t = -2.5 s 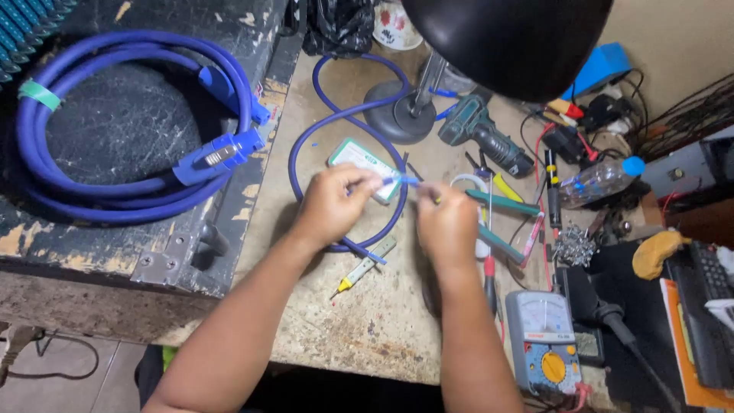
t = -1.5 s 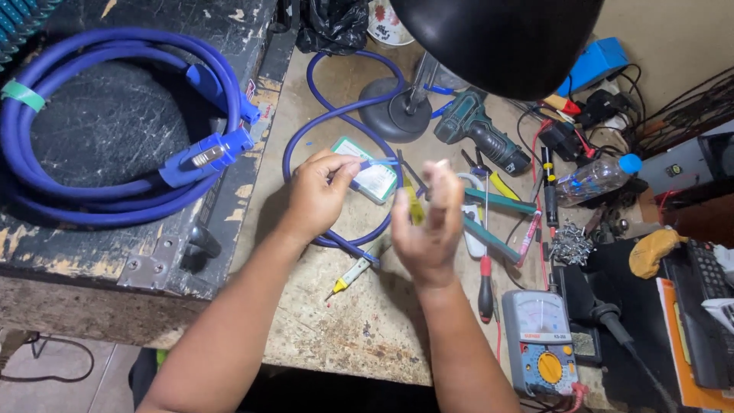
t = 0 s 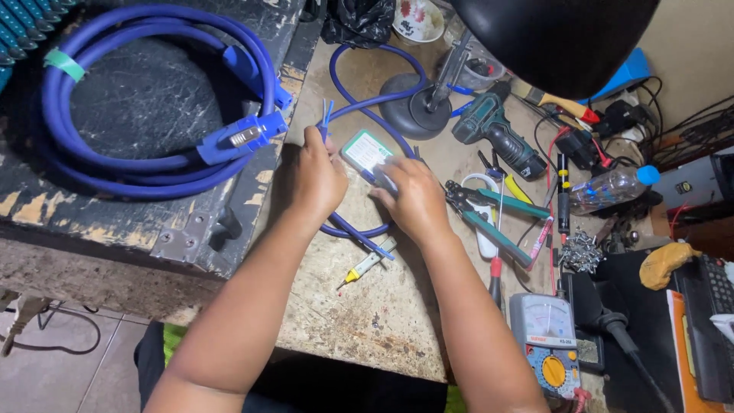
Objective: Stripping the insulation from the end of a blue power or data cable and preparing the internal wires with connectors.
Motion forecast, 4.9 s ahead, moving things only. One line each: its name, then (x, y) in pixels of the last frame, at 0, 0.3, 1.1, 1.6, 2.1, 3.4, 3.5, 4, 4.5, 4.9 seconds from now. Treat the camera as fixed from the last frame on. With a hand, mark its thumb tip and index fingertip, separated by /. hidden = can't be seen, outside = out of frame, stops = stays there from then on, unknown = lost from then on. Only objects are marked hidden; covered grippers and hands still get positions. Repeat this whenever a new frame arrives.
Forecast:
clear plastic ferrule box with green label: (369, 157) (366, 157) (367, 154) (374, 172) (371, 166) (384, 165) (382, 165) (381, 164) (378, 167) (386, 161)
left hand: (335, 159)/(327, 147) (358, 157)/(331, 156) (358, 151)/(344, 161) (339, 154)/(328, 156) (330, 164)/(323, 156) (354, 180)/(335, 159) (355, 178)/(335, 157) stops
right hand: (374, 193)/(377, 169) (366, 184)/(369, 147) (362, 184)/(368, 156) (375, 200)/(372, 174) (370, 195)/(374, 172) (398, 118)/(401, 112) (382, 149)/(395, 114) (386, 180)/(383, 134) (400, 156)/(384, 127) (402, 134)/(406, 111)

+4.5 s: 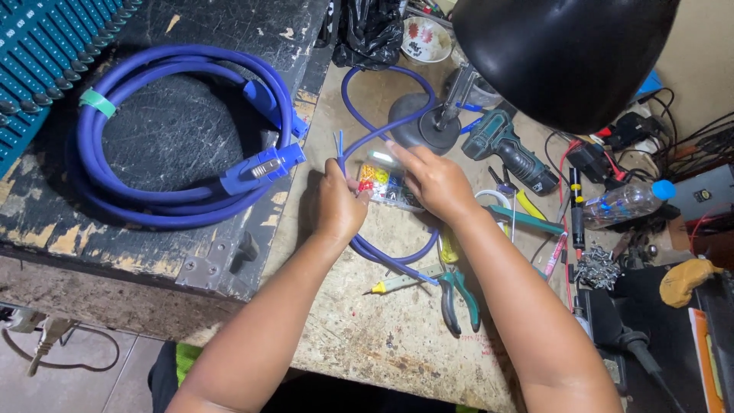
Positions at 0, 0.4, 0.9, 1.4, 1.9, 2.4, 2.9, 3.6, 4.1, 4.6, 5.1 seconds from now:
short blue cable with stripped ends: (361, 140) (360, 141) (361, 140) (364, 140) (378, 135) (377, 136) (367, 137) (359, 139) stops
left hand: (368, 193)/(348, 177) (368, 193)/(348, 176) (359, 169)/(349, 164) (382, 188)/(355, 168) (371, 165)/(362, 166) (389, 175)/(396, 160) (373, 177)/(379, 171) stops
right hand: (409, 174)/(393, 147) (410, 153)/(414, 130) (398, 170)/(396, 149) (410, 168)/(412, 153) (419, 176)/(424, 146) (435, 274)/(433, 262) (395, 313)/(393, 303) (391, 201)/(388, 196) stops

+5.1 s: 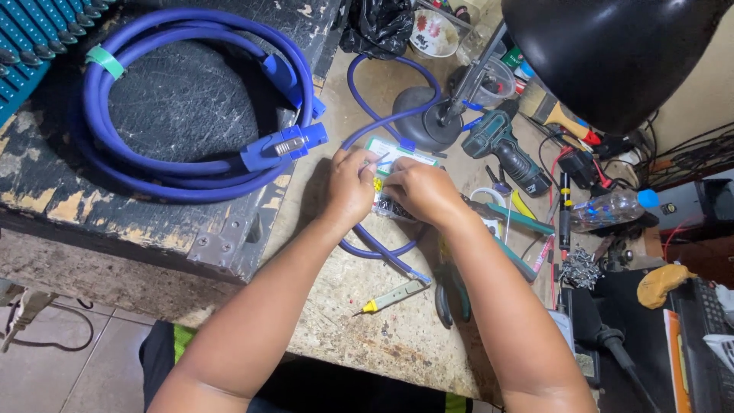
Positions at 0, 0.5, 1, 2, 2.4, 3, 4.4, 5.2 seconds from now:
short blue cable with stripped ends: (364, 130) (363, 131) (357, 136) (384, 131) (382, 131) (374, 132) (372, 132) (370, 128)
small blue wire ferrule: hidden hidden (409, 180) (430, 189) (429, 189) (427, 189) (458, 200) hidden
left hand: (372, 167)/(378, 161) (372, 167)/(377, 160) (401, 182)/(395, 173) (423, 186)/(432, 173) (421, 191)/(424, 183) (419, 193)/(425, 184) (376, 161)/(376, 162) (378, 169)/(376, 165)
right hand: (391, 191)/(387, 185) (392, 186)/(390, 184) (413, 181)/(405, 189) (440, 188)/(432, 186) (435, 194)/(439, 183) (430, 195)/(434, 187) (464, 196)/(468, 191) (426, 181)/(420, 183)

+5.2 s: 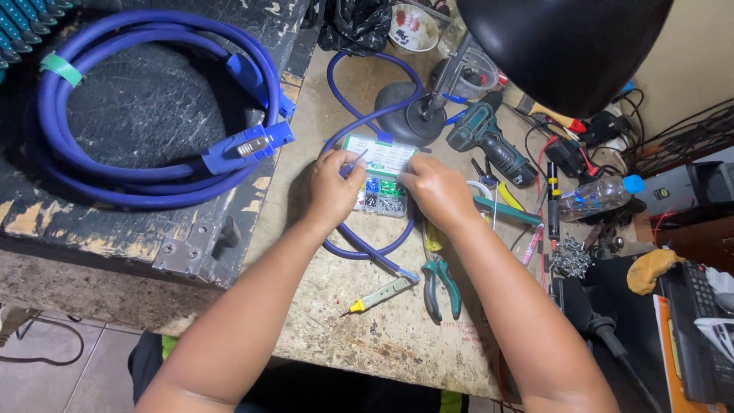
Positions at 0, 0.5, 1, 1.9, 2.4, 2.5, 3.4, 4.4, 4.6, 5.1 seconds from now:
yellow utility knife: (432, 233) (432, 233) (432, 233) (420, 189) (400, 194) (398, 194) (397, 198) (396, 192) stops
left hand: (361, 167)/(359, 163) (363, 167)/(360, 163) (373, 170)/(370, 166) (364, 160)/(361, 153) (367, 159)/(366, 153) (367, 159)/(367, 152) (367, 154)/(367, 157) (373, 162)/(369, 161) (370, 161)/(369, 159) (373, 161)/(375, 159)
right hand: (411, 177)/(405, 179) (393, 208)/(392, 203) (444, 272)/(449, 266) (417, 207)/(420, 181) (393, 215)/(396, 187) (393, 215)/(397, 186) (394, 217)/(394, 189) (396, 212)/(396, 187) (388, 211)/(388, 187) (388, 208)/(390, 184)

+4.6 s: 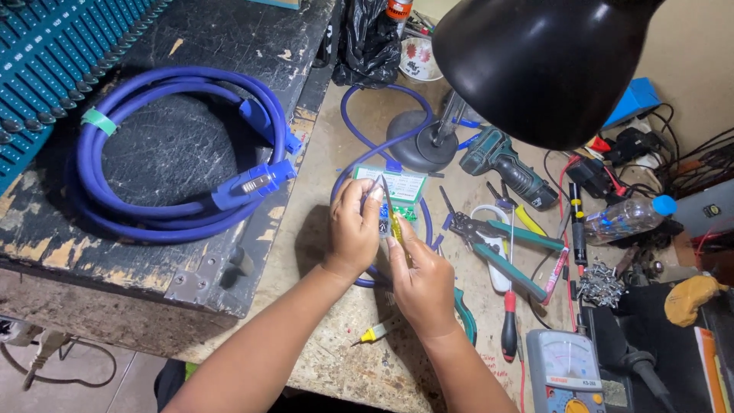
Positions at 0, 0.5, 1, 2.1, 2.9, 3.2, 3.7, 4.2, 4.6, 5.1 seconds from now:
yellow utility knife: (396, 224) (396, 221) (400, 219) (463, 218) stops
left hand: (375, 190)/(375, 187) (379, 190)/(381, 188) (384, 192)/(387, 196) (390, 194)/(390, 202) (419, 223)/(419, 221) (421, 228)/(423, 230) (425, 238)/(428, 241) (423, 231)/(423, 236) (425, 235)/(426, 239) (422, 228)/(422, 230)
right hand: (394, 239)/(394, 214) (394, 236)/(396, 211) (398, 237)/(402, 212) (458, 227)/(464, 202) (430, 236)/(427, 228) (432, 236)/(422, 251) (433, 241)/(441, 258) (428, 248)/(419, 241) (437, 238)/(439, 263) (428, 243)/(429, 230)

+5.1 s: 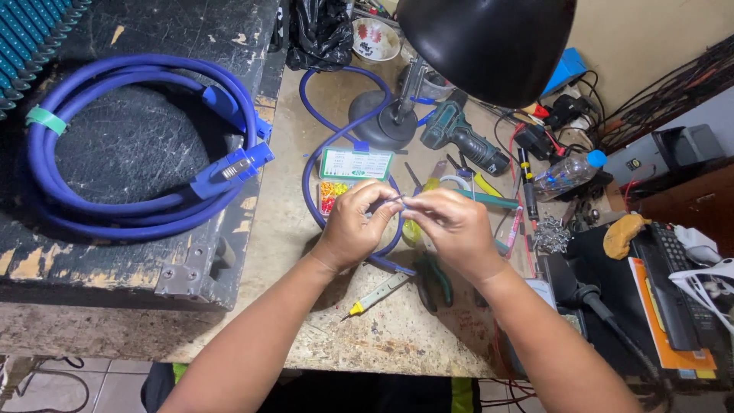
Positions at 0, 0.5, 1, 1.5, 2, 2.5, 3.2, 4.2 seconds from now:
left hand: (398, 200)/(398, 202) (396, 200)/(397, 202) (395, 197)/(395, 200) (395, 196)/(395, 199) (390, 192)/(388, 193) (357, 168)/(352, 166) (363, 174)/(358, 163) (390, 203)/(396, 195)
right hand: (405, 213)/(405, 201) (411, 201)/(405, 220) (412, 209)/(408, 193) (411, 198)/(403, 204) (435, 186)/(443, 217) (375, 232)/(370, 226) (370, 231)/(365, 225) (421, 198)/(415, 192)

